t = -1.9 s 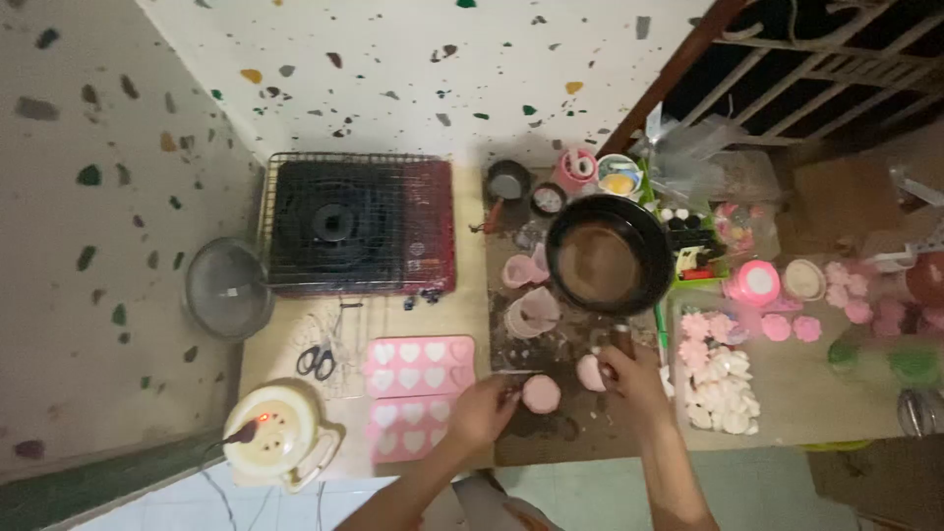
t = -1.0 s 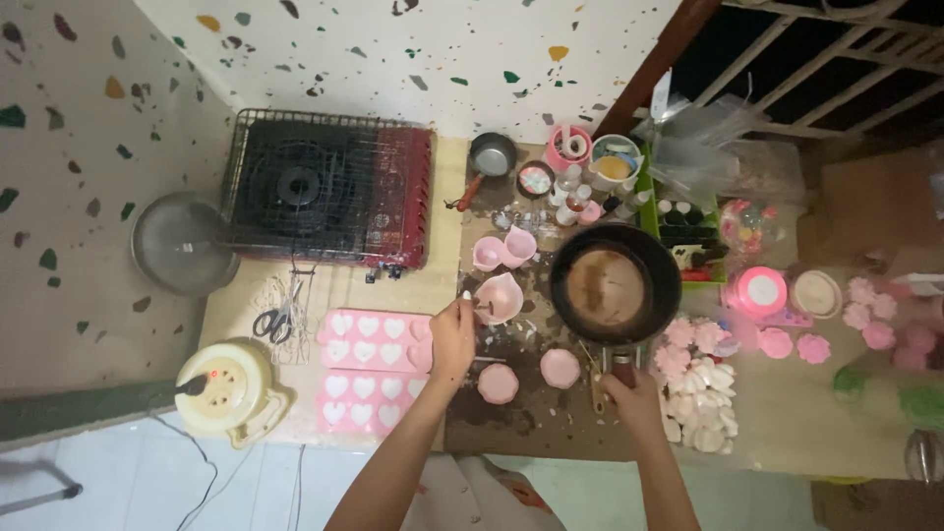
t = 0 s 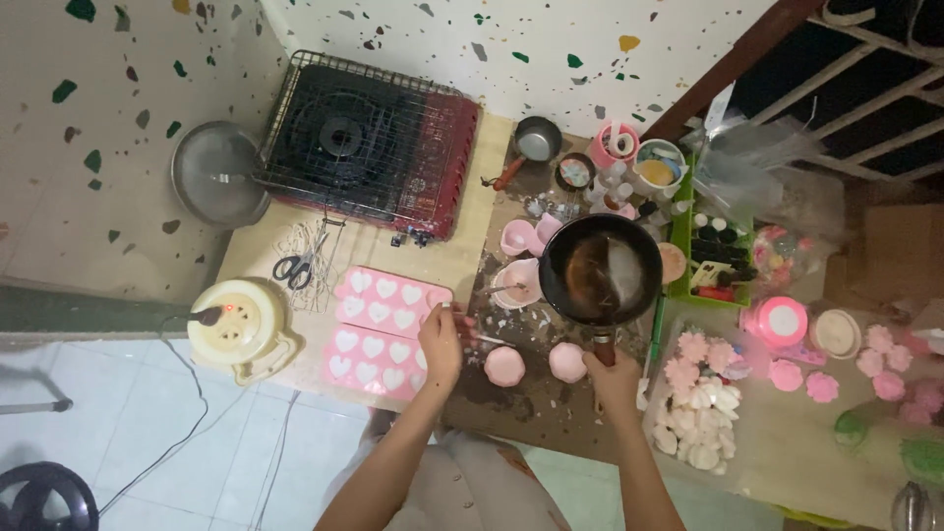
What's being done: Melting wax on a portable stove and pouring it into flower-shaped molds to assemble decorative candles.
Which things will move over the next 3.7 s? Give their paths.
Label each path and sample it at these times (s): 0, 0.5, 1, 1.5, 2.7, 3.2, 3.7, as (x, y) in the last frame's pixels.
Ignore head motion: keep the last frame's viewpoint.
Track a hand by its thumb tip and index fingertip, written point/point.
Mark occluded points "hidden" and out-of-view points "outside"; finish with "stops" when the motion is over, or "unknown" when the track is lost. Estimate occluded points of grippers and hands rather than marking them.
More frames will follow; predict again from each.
black saucepan with wooden handle: (600, 270) (596, 267) (595, 267) (597, 265) (387, 148) (332, 115) (320, 104)
left hand: (446, 307)/(463, 308) (427, 323)/(447, 324) (423, 331)/(443, 332) (421, 332)/(442, 335) unknown
right hand: (587, 355)/(594, 365) (585, 351)/(596, 362) (586, 349)/(598, 359) (586, 349)/(599, 362) (403, 230)/(408, 241) (342, 199)/(350, 209) (465, 312)/(480, 313)

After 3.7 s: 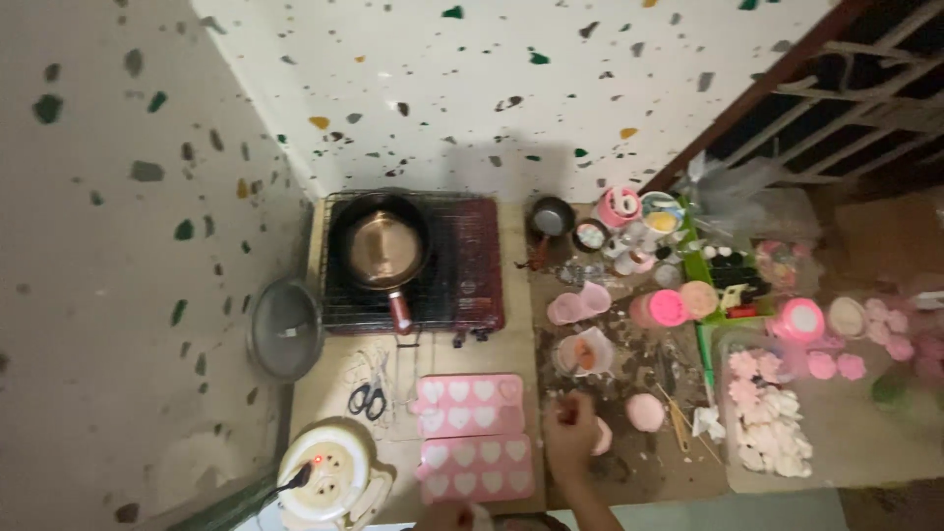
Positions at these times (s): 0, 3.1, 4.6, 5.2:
pale pink pouring cup: (584, 353) (771, 443) (595, 350) (593, 346)
clear bottle with white label: hidden (737, 255) (665, 231) (787, 314)
small clear bottle cap: hidden hidden (688, 204) (797, 293)
left hand: (482, 507)/(478, 505) (765, 459)/(750, 382) (631, 354)/(610, 324) (752, 346)/(740, 301)

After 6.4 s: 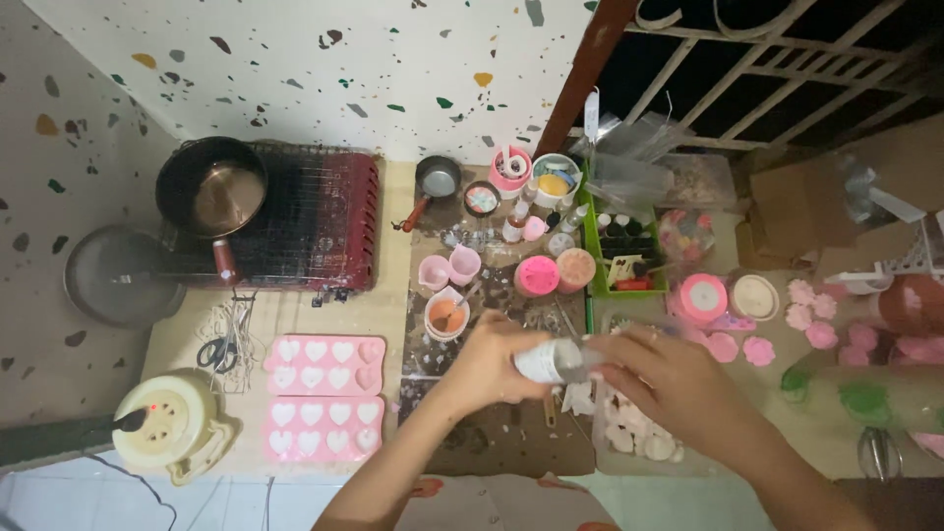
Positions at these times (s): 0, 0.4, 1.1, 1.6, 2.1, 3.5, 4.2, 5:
clear bottle with white label: (547, 361) (508, 306) (382, 296) (376, 323) (386, 335) (387, 356) (374, 329) (368, 349)
small clear bottle cap: (588, 357) (572, 290) (515, 302) stops
clear plastic pipette: hidden hidden hidden (554, 303) (505, 313) (444, 343) (502, 315) (466, 319)
left hand: (544, 390)/(552, 345) (508, 342)/(511, 299) (400, 327)/(372, 296) (394, 344)/(368, 319) (398, 360)/(382, 328) (400, 374)/(388, 334) (386, 350)/(368, 317) (383, 368)/(365, 337)
right hand: (603, 389)/(597, 337) (587, 320)/(565, 295) (626, 258)/(646, 248) (574, 299)/(575, 288) (553, 314)/(548, 306) (466, 340)/(467, 325) (540, 313)/(536, 314) (491, 318)/(490, 310)

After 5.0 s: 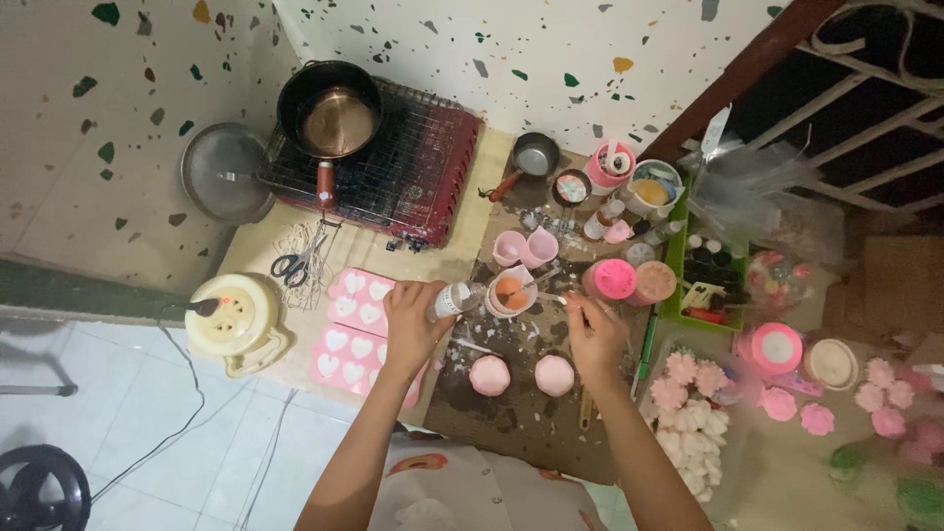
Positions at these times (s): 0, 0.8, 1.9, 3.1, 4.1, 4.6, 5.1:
clear bottle with white label: (454, 299) (481, 306) (456, 304) (452, 297) (493, 304) (521, 329) (549, 365)
small clear bottle cap: (601, 294) (601, 294) (601, 294) (601, 294) (601, 294) (577, 318) (598, 372)
clear plastic pipette: (547, 296) (533, 312) (553, 299) hidden hidden hidden hidden
left hand: (453, 320)/(446, 286) (473, 325)/(473, 288) (455, 324)/(449, 290) (463, 314)/(448, 287) (505, 320)/(495, 288) (527, 353)/(521, 311) (539, 387)/(549, 345)
right hand: (573, 303)/(573, 295) (567, 317)/(569, 306) (586, 304)/(590, 300) (707, 310)/(704, 310) (587, 318)/(598, 315) (576, 327)/(587, 313) (599, 388)/(596, 359)

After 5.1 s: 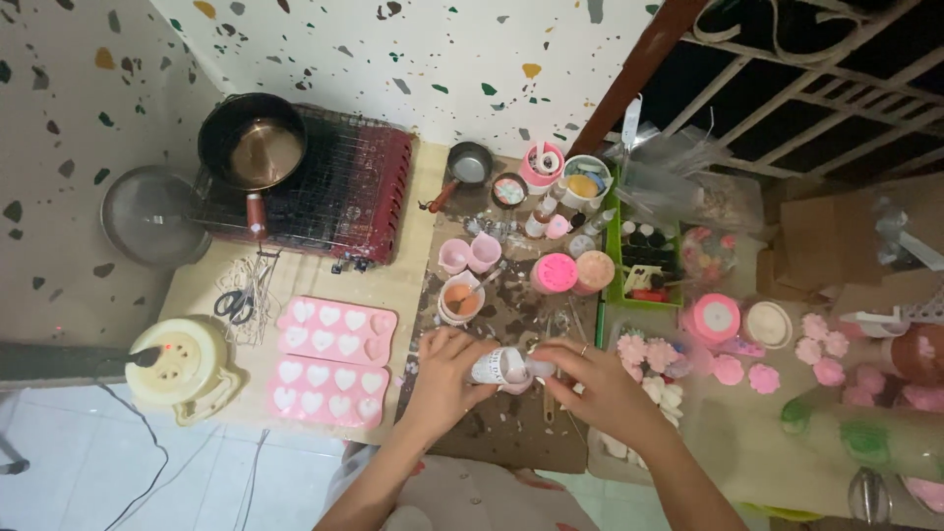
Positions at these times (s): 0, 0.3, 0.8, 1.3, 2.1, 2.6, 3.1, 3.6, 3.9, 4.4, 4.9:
thin metal stirring spoon: (478, 286) (478, 286) (478, 286) (478, 286) (478, 286) (466, 293) (466, 295) (459, 297) (458, 295) (457, 293) hidden
clear bottle with white label: (500, 367) (503, 379) (508, 385) (513, 283) (476, 176) (473, 187) stops
small clear bottle cap: (540, 367) (542, 375) (548, 381) (543, 268) (481, 166) (479, 173) stops
round pink flower mold: (455, 385) (455, 385) (455, 385) (455, 385) (455, 385) (455, 385) (455, 385) (461, 382) (461, 393) (457, 387) (406, 392)
left hand: (493, 390)/(495, 348) (494, 402)/(500, 359) (503, 408)/(508, 364) (518, 313)/(509, 270) (398, 363)/(394, 353) (370, 362)/(359, 359) (379, 375)/(379, 363) (463, 389)/(459, 360) (458, 399)/(461, 367) (467, 392)/(453, 373) (406, 389)/(414, 382)
right hand: (547, 382)/(540, 354) (544, 382)/(553, 366) (551, 388)/(558, 364) (551, 248)/(559, 259) (488, 177)/(502, 177) (471, 292)/(460, 281) (471, 292)/(469, 286) (462, 296)/(461, 290) stops

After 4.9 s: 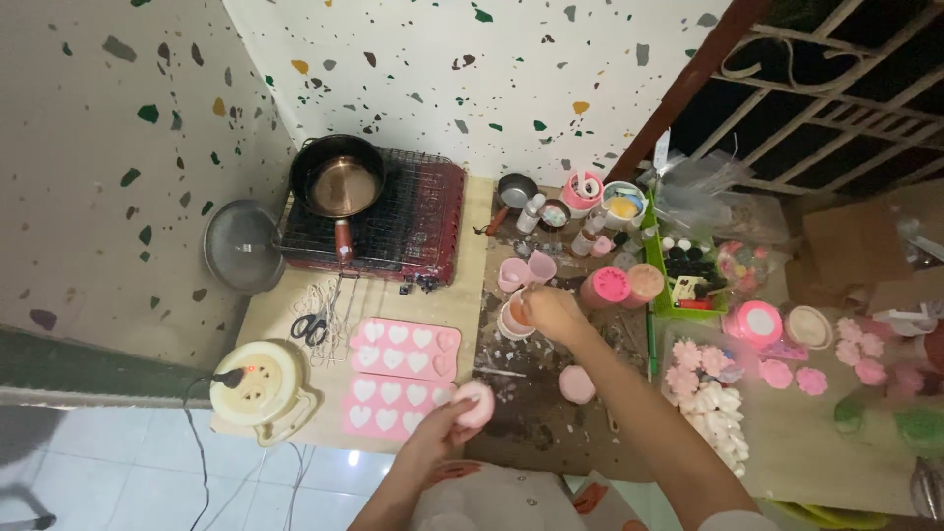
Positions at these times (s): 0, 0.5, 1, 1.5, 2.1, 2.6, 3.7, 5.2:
round pink flower mold: (472, 404) (434, 442) (433, 467) (422, 471) (421, 464) (421, 464) (421, 470) (412, 469)
left hand: (472, 402)/(476, 397) (435, 439)/(441, 431) (433, 464)/(440, 459) (424, 471)/(431, 464) (423, 460)/(427, 455) (423, 460)/(431, 455) (423, 469)/(429, 462) (412, 464)/(423, 459)

